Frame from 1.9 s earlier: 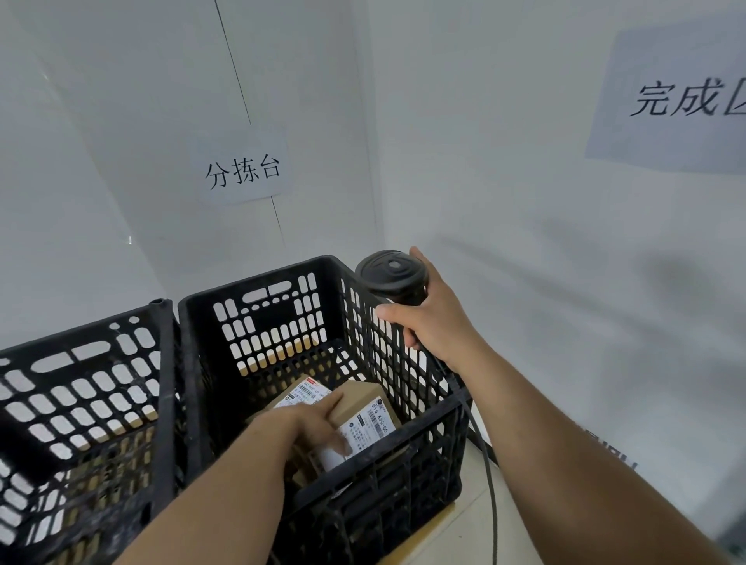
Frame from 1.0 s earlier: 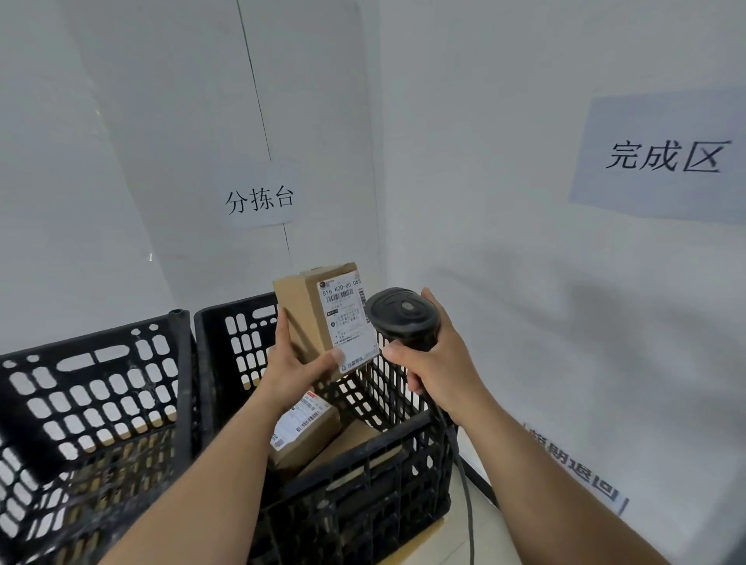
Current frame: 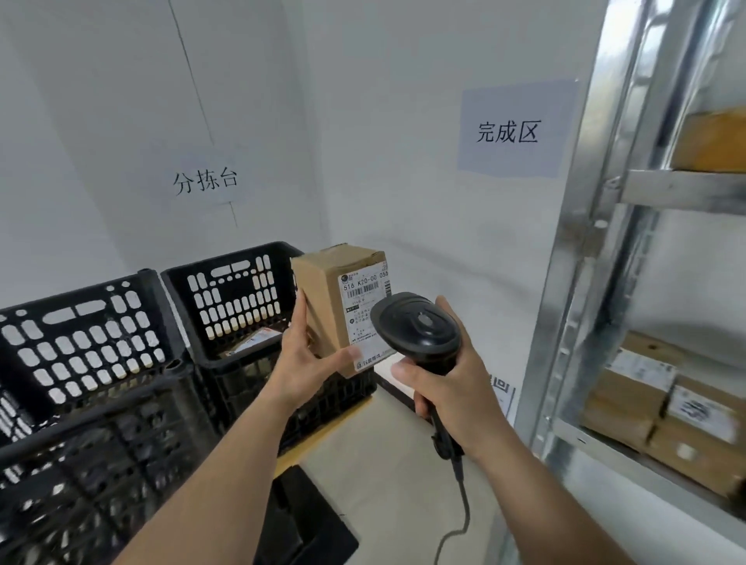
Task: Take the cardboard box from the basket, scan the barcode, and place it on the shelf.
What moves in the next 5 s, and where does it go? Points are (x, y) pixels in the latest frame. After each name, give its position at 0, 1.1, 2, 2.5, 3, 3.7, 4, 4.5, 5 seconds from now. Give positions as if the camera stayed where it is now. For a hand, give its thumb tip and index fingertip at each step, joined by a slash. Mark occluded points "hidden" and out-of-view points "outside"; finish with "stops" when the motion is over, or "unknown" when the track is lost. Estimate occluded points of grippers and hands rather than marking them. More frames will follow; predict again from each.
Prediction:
black handheld barcode scanner: (421, 341) (505, 530) hidden hidden hidden hidden hidden hidden hidden
tall cardboard box with white label: (344, 308) (401, 392) outside hidden hidden hidden hidden hidden hidden
left hand: (365, 350)/(306, 282) (404, 480)/(354, 352) unknown
right hand: (394, 368)/(434, 292) (447, 564)/(537, 448) unknown

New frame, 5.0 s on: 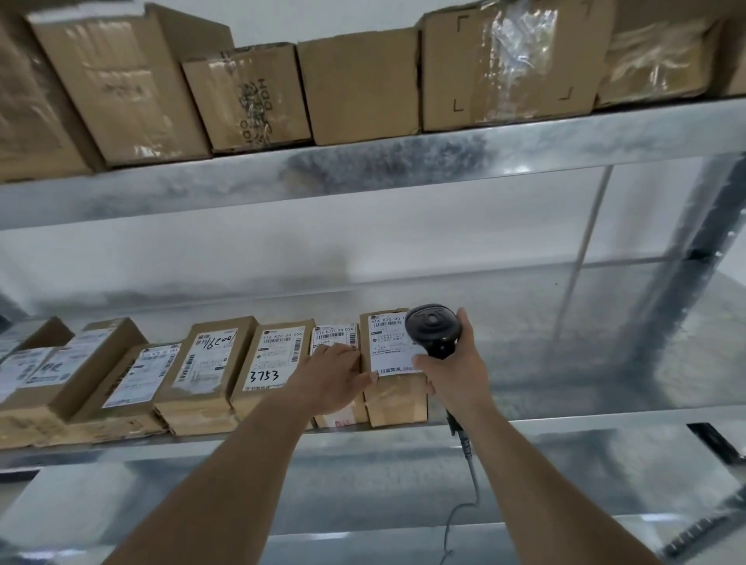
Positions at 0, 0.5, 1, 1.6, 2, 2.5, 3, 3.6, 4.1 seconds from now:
black handheld barcode scanner: (435, 333) (344, 352) (77, 450) outside outside outside outside outside outside
tall cardboard box with white label: (393, 365) (408, 353) (408, 353) hidden hidden hidden hidden hidden hidden
left hand: (373, 372)/(358, 374) (287, 380)/(259, 346) outside outside outside outside outside outside outside
right hand: (418, 360)/(460, 306) (323, 393)/(365, 305) (41, 511)/(94, 381) outside outside outside outside outside outside

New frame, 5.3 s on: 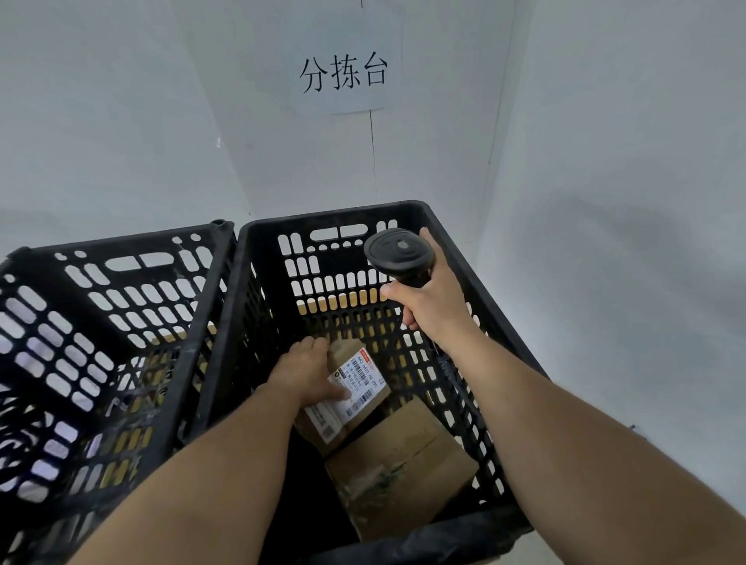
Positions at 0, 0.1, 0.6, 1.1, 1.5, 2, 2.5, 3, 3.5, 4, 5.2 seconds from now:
black handheld barcode scanner: (401, 259) (400, 257) (404, 245) (423, 250) (519, 418) hidden hidden hidden hidden hidden hidden
small cardboard box with red-marked label: (345, 394) (342, 393) (342, 354) (338, 290) (349, 326) hidden hidden hidden hidden hidden hidden
left hand: (349, 390)/(329, 347) (346, 394)/(327, 350) (340, 377)/(314, 324) (343, 322)/(295, 257) (353, 363)/(316, 254) outside unknown
right hand: (386, 285)/(424, 222) (386, 285)/(424, 222) (386, 277)/(426, 212) (396, 295)/(452, 202) (429, 479)/(596, 329) unknown

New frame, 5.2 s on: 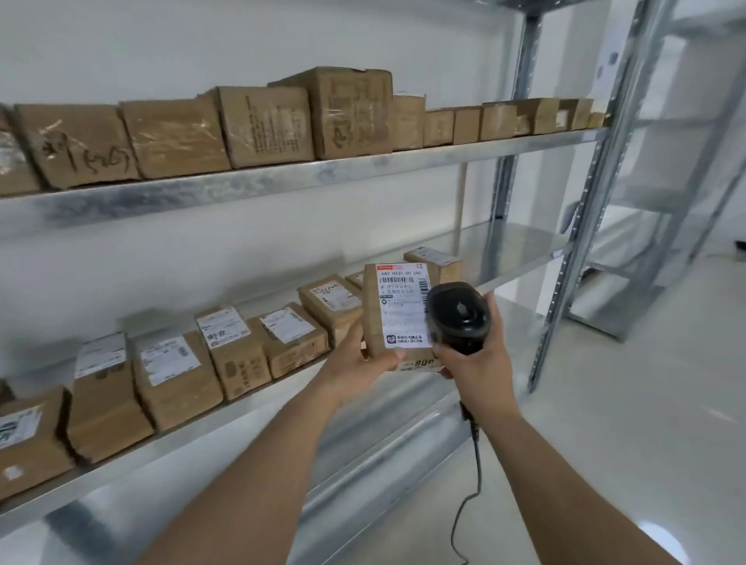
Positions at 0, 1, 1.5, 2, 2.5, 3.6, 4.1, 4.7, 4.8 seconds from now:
black handheld barcode scanner: (458, 319) (540, 238) (501, 228) (480, 242) (477, 248) (440, 236) (353, 287) (115, 473) (26, 533)
small cardboard box with red-marked label: (400, 315) (508, 234) (489, 225) (484, 235) (486, 245) (494, 242) hidden hidden hidden
left hand: (405, 352)/(385, 312) (510, 267)/(494, 240) (489, 248)/(461, 242) (476, 259)/(451, 258) (470, 268)/(449, 263) (428, 254)/(401, 251) (327, 324)/(282, 319) outside outside
right hand: (430, 344)/(485, 285) (529, 257)/(557, 222) (498, 244)/(508, 214) (480, 256)/(481, 231) (481, 262)/(479, 237) (444, 254)/(438, 217) (362, 314)/(338, 261) (133, 534)/(85, 420) outside

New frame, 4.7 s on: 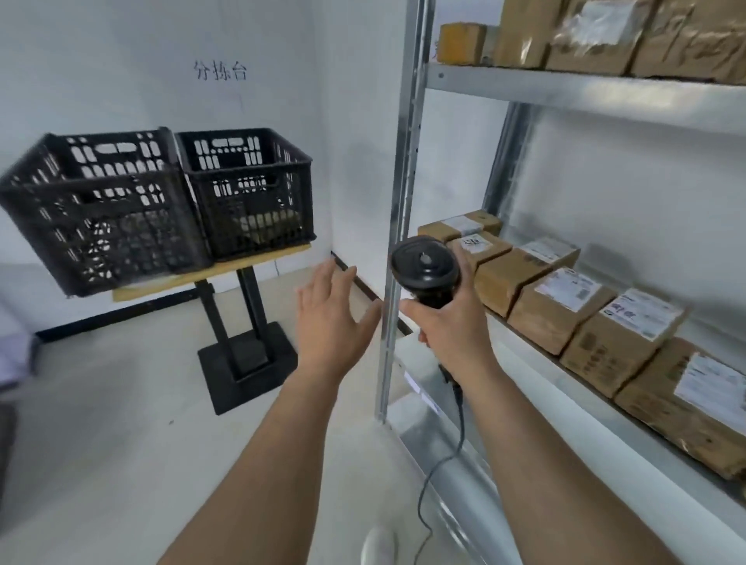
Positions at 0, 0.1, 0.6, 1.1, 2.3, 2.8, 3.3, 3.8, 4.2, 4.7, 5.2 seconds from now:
black handheld barcode scanner: (427, 273) (391, 255) (307, 161) (278, 130) (267, 119) (269, 128) (270, 127) (271, 127) (262, 119) (265, 103) (282, 101)
flat cardboard box with green-printed tape: hidden hidden hidden hidden (261, 193) (261, 193) (262, 193) (262, 182) (243, 151) (235, 119) (234, 106)
left hand: (378, 296)/(351, 261) (346, 281)/(323, 252) (281, 181)/(262, 161) (253, 144)/(242, 125) (248, 139)/(241, 121) (261, 195)/(257, 181) (263, 218)/(263, 218) (262, 207)/(266, 206) (244, 167)/(240, 161) (227, 134)/(213, 129) (225, 120)/(213, 114)
right hand: (398, 302)/(451, 237) (366, 284)/(413, 221) (294, 180)/(323, 137) (266, 146)/(293, 111) (261, 131)/(276, 108) (263, 137)/(279, 118) (265, 137)/(281, 117) (265, 136)/(281, 116) (257, 130)/(272, 107) (258, 117)/(276, 90) (271, 116)/(295, 87)

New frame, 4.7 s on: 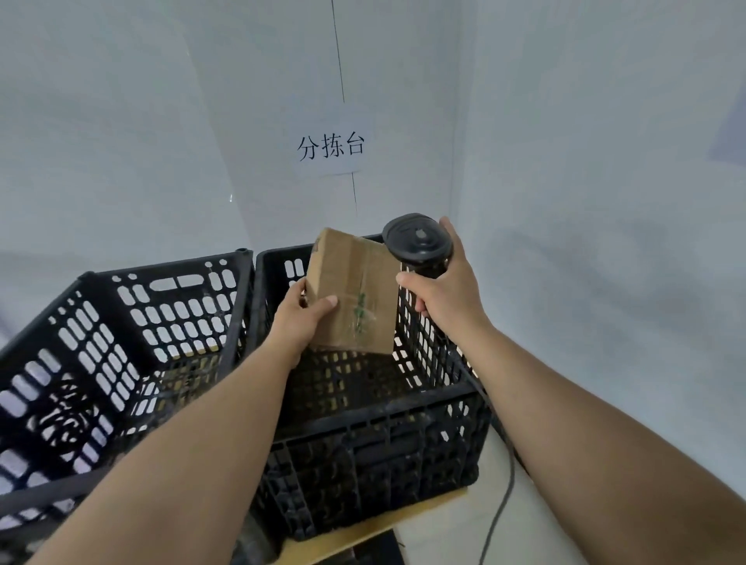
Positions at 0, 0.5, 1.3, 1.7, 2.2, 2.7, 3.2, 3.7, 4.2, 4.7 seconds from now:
black handheld barcode scanner: (418, 246) (476, 268) outside hidden hidden hidden hidden hidden hidden hidden
flat cardboard box with green-printed tape: (354, 292) (361, 308) outside hidden hidden hidden hidden hidden hidden hidden
left hand: (334, 295)/(310, 278) (334, 303)/(312, 276) (384, 495)/(374, 410) outside unknown
right hand: (401, 278)/(442, 215) (445, 304)/(513, 232) outside unknown

